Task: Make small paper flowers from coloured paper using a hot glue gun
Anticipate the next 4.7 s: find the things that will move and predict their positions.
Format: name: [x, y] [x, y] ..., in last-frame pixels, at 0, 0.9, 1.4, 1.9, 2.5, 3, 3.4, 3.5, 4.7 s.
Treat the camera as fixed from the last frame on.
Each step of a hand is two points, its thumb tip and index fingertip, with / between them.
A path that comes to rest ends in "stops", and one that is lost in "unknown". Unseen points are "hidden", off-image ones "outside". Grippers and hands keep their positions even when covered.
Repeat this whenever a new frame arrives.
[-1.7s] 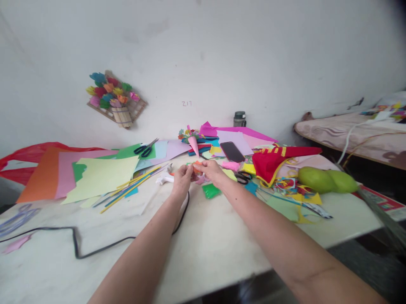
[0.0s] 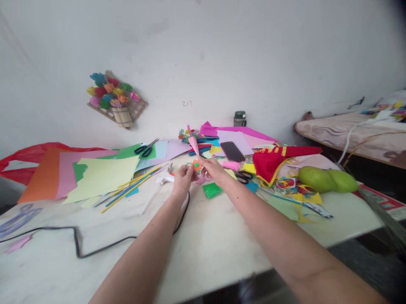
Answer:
orange paper flower with green centre: [197, 166] [197, 168] [195, 168] [195, 170] [194, 171] [194, 172] [191, 171] [192, 170] [196, 180]
left hand: [195, 164]/[193, 171] [195, 164]/[195, 170] [192, 163]/[193, 170] [198, 166]/[195, 170] [191, 162]/[193, 170] [194, 163]/[194, 171] [195, 164]/[196, 170] [187, 160]/[193, 169] [177, 167]/[178, 164]
right hand: [197, 159]/[198, 168] [196, 162]/[199, 167] [196, 162]/[198, 169] [196, 163]/[198, 169] [196, 165]/[196, 170] [195, 166]/[196, 171] [196, 165]/[197, 170] [195, 165]/[196, 168] [211, 162]/[210, 167]

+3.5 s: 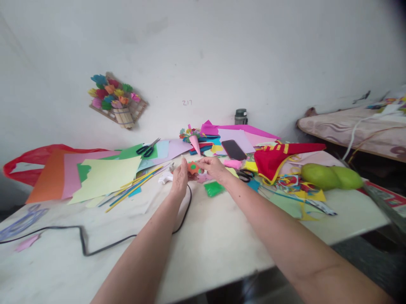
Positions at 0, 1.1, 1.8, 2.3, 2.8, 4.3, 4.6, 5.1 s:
orange paper flower with green centre: [193, 169] [198, 179] [195, 177] [193, 176] [208, 159] hidden hidden hidden
left hand: [188, 160]/[194, 168] [178, 167]/[180, 163] [177, 165]/[177, 164] [175, 165]/[176, 163] [175, 164]/[178, 163] [185, 161]/[186, 160] [191, 162]/[188, 167] [198, 166]/[192, 170]
right hand: [196, 164]/[197, 167] [212, 161]/[212, 165] [196, 178]/[187, 169] [199, 171]/[193, 165] [214, 158]/[212, 155] [194, 154]/[194, 155] [193, 159]/[189, 159] [199, 164]/[197, 168]

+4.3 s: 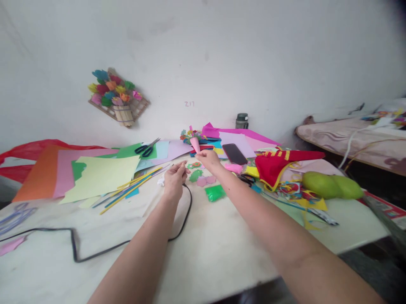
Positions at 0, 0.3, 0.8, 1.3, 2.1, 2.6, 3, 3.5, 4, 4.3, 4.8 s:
left hand: [187, 163]/[187, 163] [193, 165]/[189, 170] [200, 169]/[194, 174] [197, 167]/[192, 172] [199, 166]/[195, 169] [198, 167]/[194, 171] [191, 163]/[191, 175] [200, 167]/[195, 165] [196, 165]/[191, 166] [197, 165]/[193, 164] [195, 165]/[191, 171]
right hand: [196, 156]/[195, 157] [195, 162]/[190, 161] [201, 168]/[199, 171] [199, 166]/[198, 169] [201, 160]/[201, 165] [198, 162]/[200, 166] [210, 151]/[219, 162] [204, 167]/[206, 165] [206, 168]/[208, 172] [211, 159]/[216, 163] [216, 152]/[218, 157]

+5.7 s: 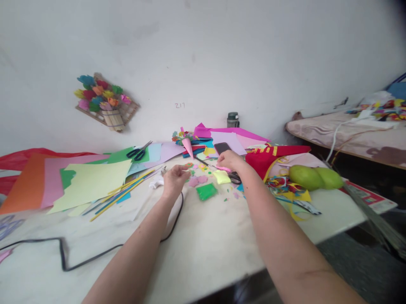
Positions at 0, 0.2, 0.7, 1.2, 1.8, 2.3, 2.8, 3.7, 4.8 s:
small bag of yellow clay: [222, 177] [222, 177] [219, 176] [208, 167] [187, 173] [189, 173] [192, 175] [188, 178] [187, 178]
left hand: [190, 172]/[187, 170] [187, 169]/[185, 167] [211, 199]/[207, 182] [204, 180]/[199, 174] [189, 169]/[188, 171] [191, 170]/[191, 169] [193, 171]/[195, 168] [190, 170]/[194, 171] [190, 169]/[190, 173]
right hand: [218, 167]/[218, 166] [218, 174]/[217, 166] [222, 187]/[214, 166] [209, 178]/[203, 156] [195, 167]/[191, 156] [194, 165]/[192, 162] [194, 163]/[195, 165] [194, 167]/[189, 165] [194, 168]/[191, 166]

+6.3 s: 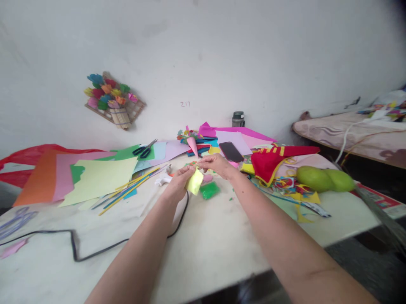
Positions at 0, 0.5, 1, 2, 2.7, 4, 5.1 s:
small bag of yellow clay: [195, 181] [194, 181] [195, 180] [194, 180] [194, 182] [194, 176] [219, 173]
left hand: [197, 168]/[198, 171] [195, 167]/[199, 168] [195, 167]/[196, 171] [194, 166]/[195, 168] [196, 168]/[194, 171] [191, 163]/[188, 166] [189, 162]/[190, 164]
right hand: [198, 166]/[197, 167] [197, 167]/[196, 167] [196, 166]/[195, 166] [195, 163]/[196, 166] [195, 168]/[197, 169] [196, 159]/[196, 163] [215, 162]/[218, 165]

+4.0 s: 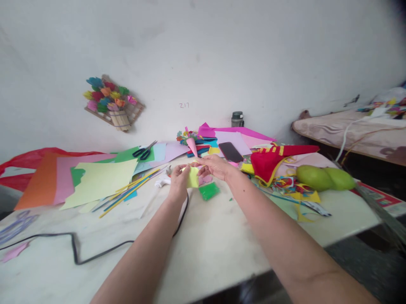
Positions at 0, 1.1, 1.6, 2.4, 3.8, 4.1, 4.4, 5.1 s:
small bag of yellow clay: [193, 177] [219, 174] [232, 180] hidden hidden hidden hidden hidden
left hand: [191, 164]/[188, 167] [188, 163]/[189, 165] [195, 167]/[197, 168] [190, 164]/[193, 172] stops
right hand: [195, 160]/[196, 164] [214, 162]/[217, 165] [223, 162]/[225, 164] [195, 161]/[197, 165] [192, 170]/[189, 166] [193, 168]/[192, 171] [195, 170]/[195, 173] [192, 170]/[189, 170]

